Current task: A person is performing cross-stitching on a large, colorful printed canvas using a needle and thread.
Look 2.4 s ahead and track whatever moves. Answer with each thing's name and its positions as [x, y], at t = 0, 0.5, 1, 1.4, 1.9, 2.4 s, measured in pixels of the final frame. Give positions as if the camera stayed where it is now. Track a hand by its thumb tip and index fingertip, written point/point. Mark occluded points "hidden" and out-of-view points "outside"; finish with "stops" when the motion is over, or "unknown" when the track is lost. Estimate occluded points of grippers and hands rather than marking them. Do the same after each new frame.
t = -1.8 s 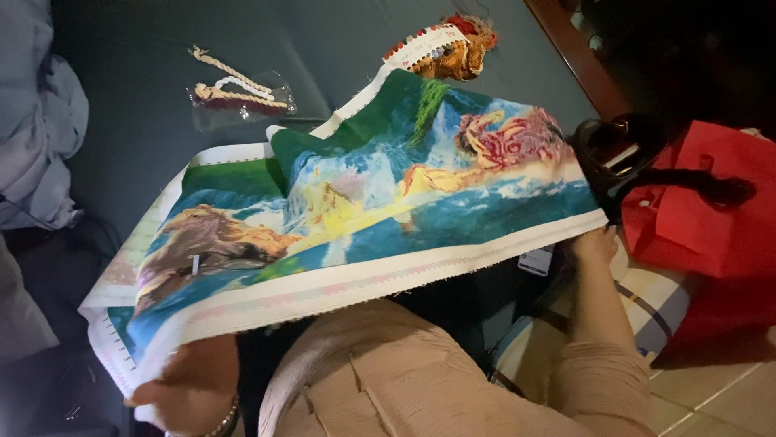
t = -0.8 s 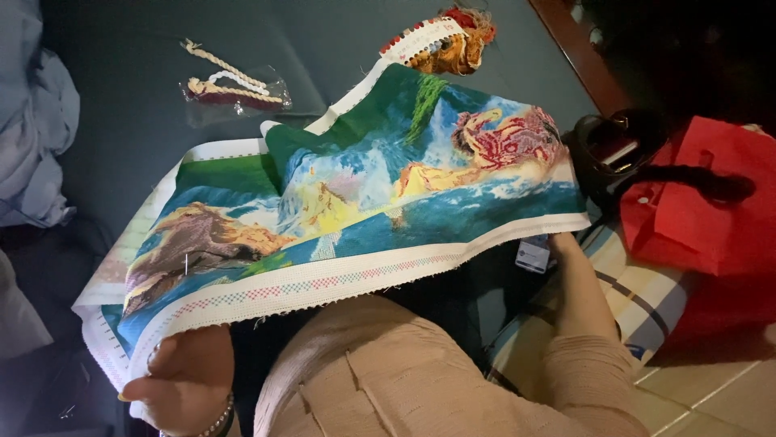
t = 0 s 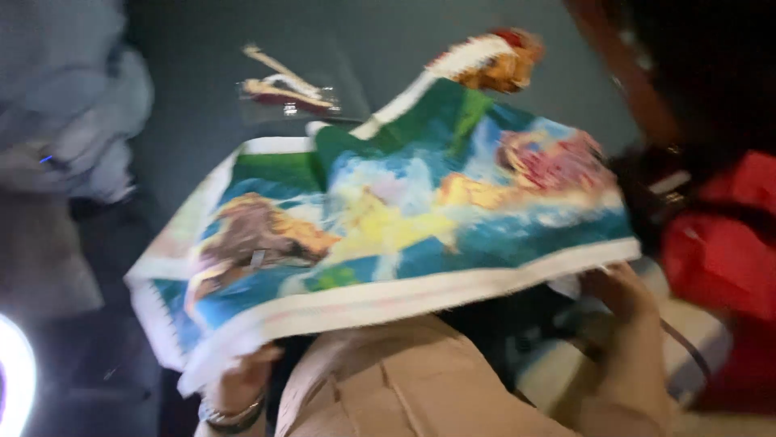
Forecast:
printed horse cross-stitch canvas: [394, 221] [400, 243] [349, 244] [350, 237] [350, 235] [343, 237]
left hand: [243, 358]/[241, 303] [285, 360]/[309, 326] [280, 346]/[280, 355] [285, 316]/[298, 327] [315, 339]/[304, 309] [293, 293]/[313, 276]
right hand: [601, 265]/[586, 256] [571, 258]/[565, 242] [311, 363]/[286, 353] [321, 380]/[314, 364] [288, 334]/[282, 327] outside

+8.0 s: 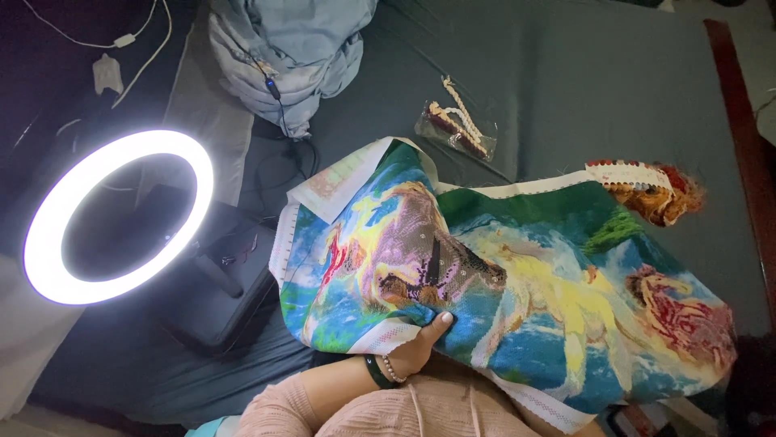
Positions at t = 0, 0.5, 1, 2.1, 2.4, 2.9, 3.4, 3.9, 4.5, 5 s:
needle with dark thread: hidden hidden hidden [584, 344] [533, 388] [595, 371] [483, 326] [470, 320] [465, 320] [463, 320]
left hand: [449, 316]/[430, 328] [447, 317]/[423, 333] [444, 310]/[429, 293] [401, 335]/[420, 326] [403, 331]/[414, 313] [443, 309]/[449, 281] [455, 317]/[445, 334] [453, 314]/[450, 319] stops

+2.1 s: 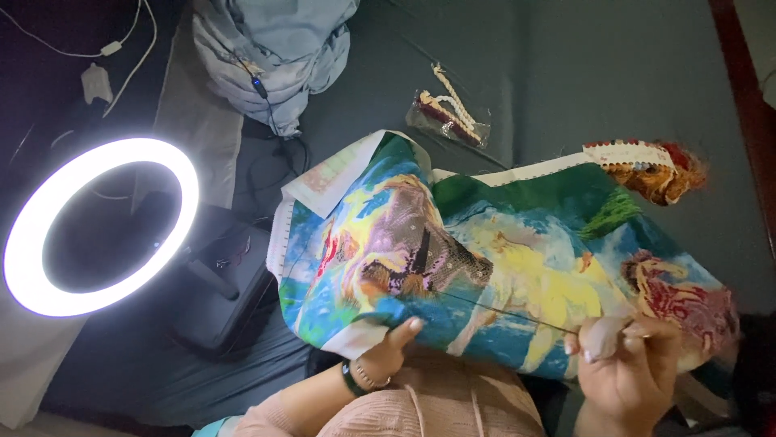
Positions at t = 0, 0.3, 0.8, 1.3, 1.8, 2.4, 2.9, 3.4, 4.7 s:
needle with dark thread: [575, 333] [522, 381] [588, 360] [475, 319] [462, 313] [457, 314] [455, 314] stops
left hand: [398, 331]/[416, 321] [399, 326]/[410, 308] [433, 304]/[440, 275] [448, 311]/[439, 328] [445, 308]/[444, 313] [441, 308]/[440, 306] [440, 307]/[439, 311] [439, 308]/[438, 304] [442, 308]/[454, 305]
right hand: [631, 341]/[629, 334] [564, 395]/[555, 399] [640, 372]/[637, 371] [485, 324]/[479, 317] [471, 325]/[466, 312] [466, 325]/[460, 319] [464, 325]/[458, 319] [462, 324]/[457, 319] [462, 317]/[457, 312]

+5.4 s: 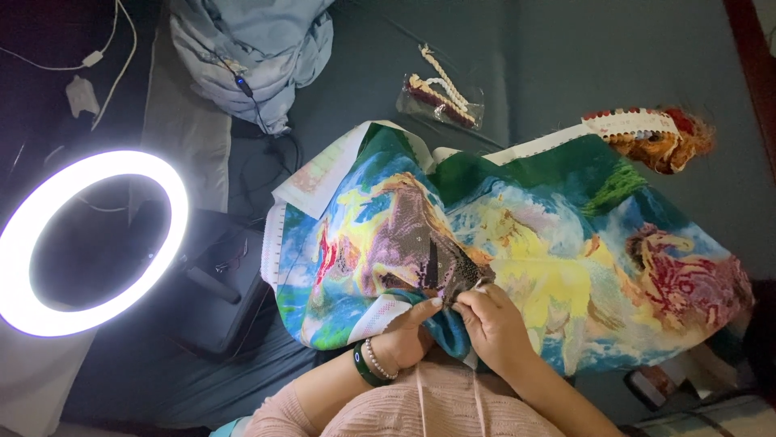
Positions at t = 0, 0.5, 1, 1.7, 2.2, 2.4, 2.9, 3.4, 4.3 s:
needle with dark thread: [449, 300] [433, 298] [522, 290] [448, 293] [443, 295] [441, 295] [440, 294] [438, 294] [433, 280]
left hand: [435, 312]/[449, 302] [437, 320]/[441, 306] [443, 310]/[440, 308] [434, 296]/[423, 305] [422, 305]/[430, 298] [419, 307]/[428, 299] [421, 301]/[417, 305] [428, 291]/[437, 294] [430, 292]/[427, 296]
right hand: [457, 308]/[456, 300] [441, 305]/[435, 295] [565, 302]/[557, 297] [466, 306]/[456, 291] [453, 303]/[447, 293] [452, 305]/[445, 296] [451, 305]/[445, 299] [447, 297]/[442, 298] [444, 293]/[437, 279]

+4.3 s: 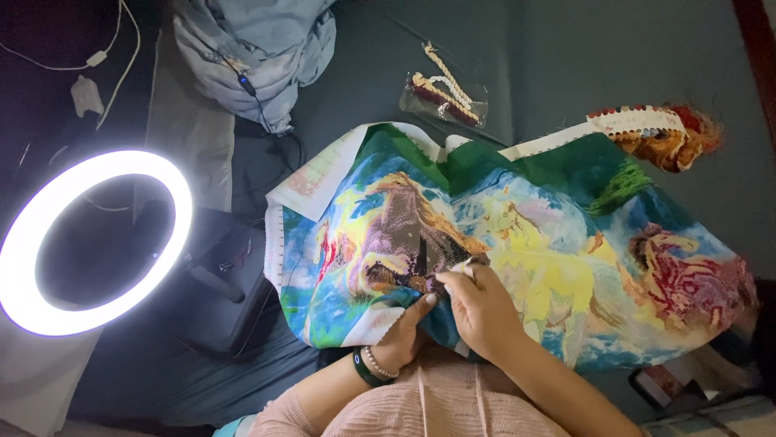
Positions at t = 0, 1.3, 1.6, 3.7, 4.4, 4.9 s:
needle with dark thread: [434, 278] [452, 288] [434, 286] [435, 286] [448, 280] [517, 269]
left hand: [431, 290]/[428, 294] [431, 297]/[421, 285] [422, 307]/[420, 285] [423, 321]/[426, 288] [431, 294]/[423, 295] [422, 297]/[421, 305]
right hand: [446, 291]/[439, 277] [474, 293]/[462, 289] [446, 302]/[440, 283] [440, 288]/[445, 290] [482, 250]/[478, 256] [575, 285]/[584, 285]

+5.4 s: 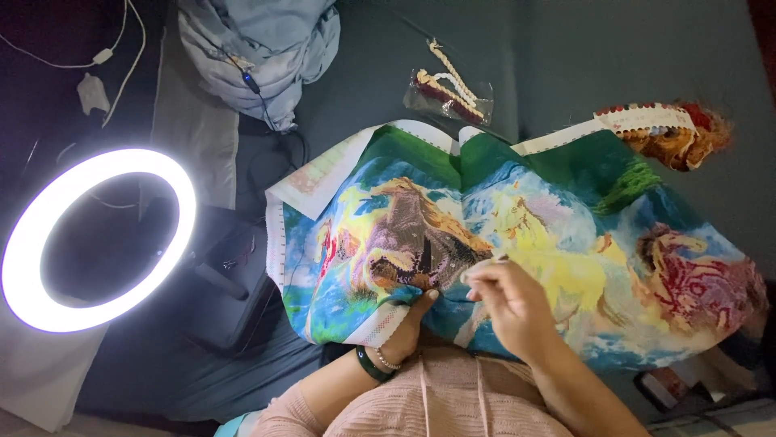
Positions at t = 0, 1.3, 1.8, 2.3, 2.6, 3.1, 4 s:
needle with dark thread: [463, 280] [442, 286] [438, 287] [440, 288] [439, 288] [424, 275] [400, 228]
left hand: [432, 290]/[427, 291] [432, 288]/[405, 315] [432, 280]/[443, 279] [431, 284]/[450, 284] [437, 287]/[434, 293] [423, 301]/[418, 281] [430, 283]/[439, 277]
right hand: [483, 285]/[473, 277] [451, 290]/[447, 288] [448, 288]/[443, 286] [449, 290]/[445, 288] [448, 289]/[448, 286] [443, 284]/[438, 294] [405, 235]/[404, 244]

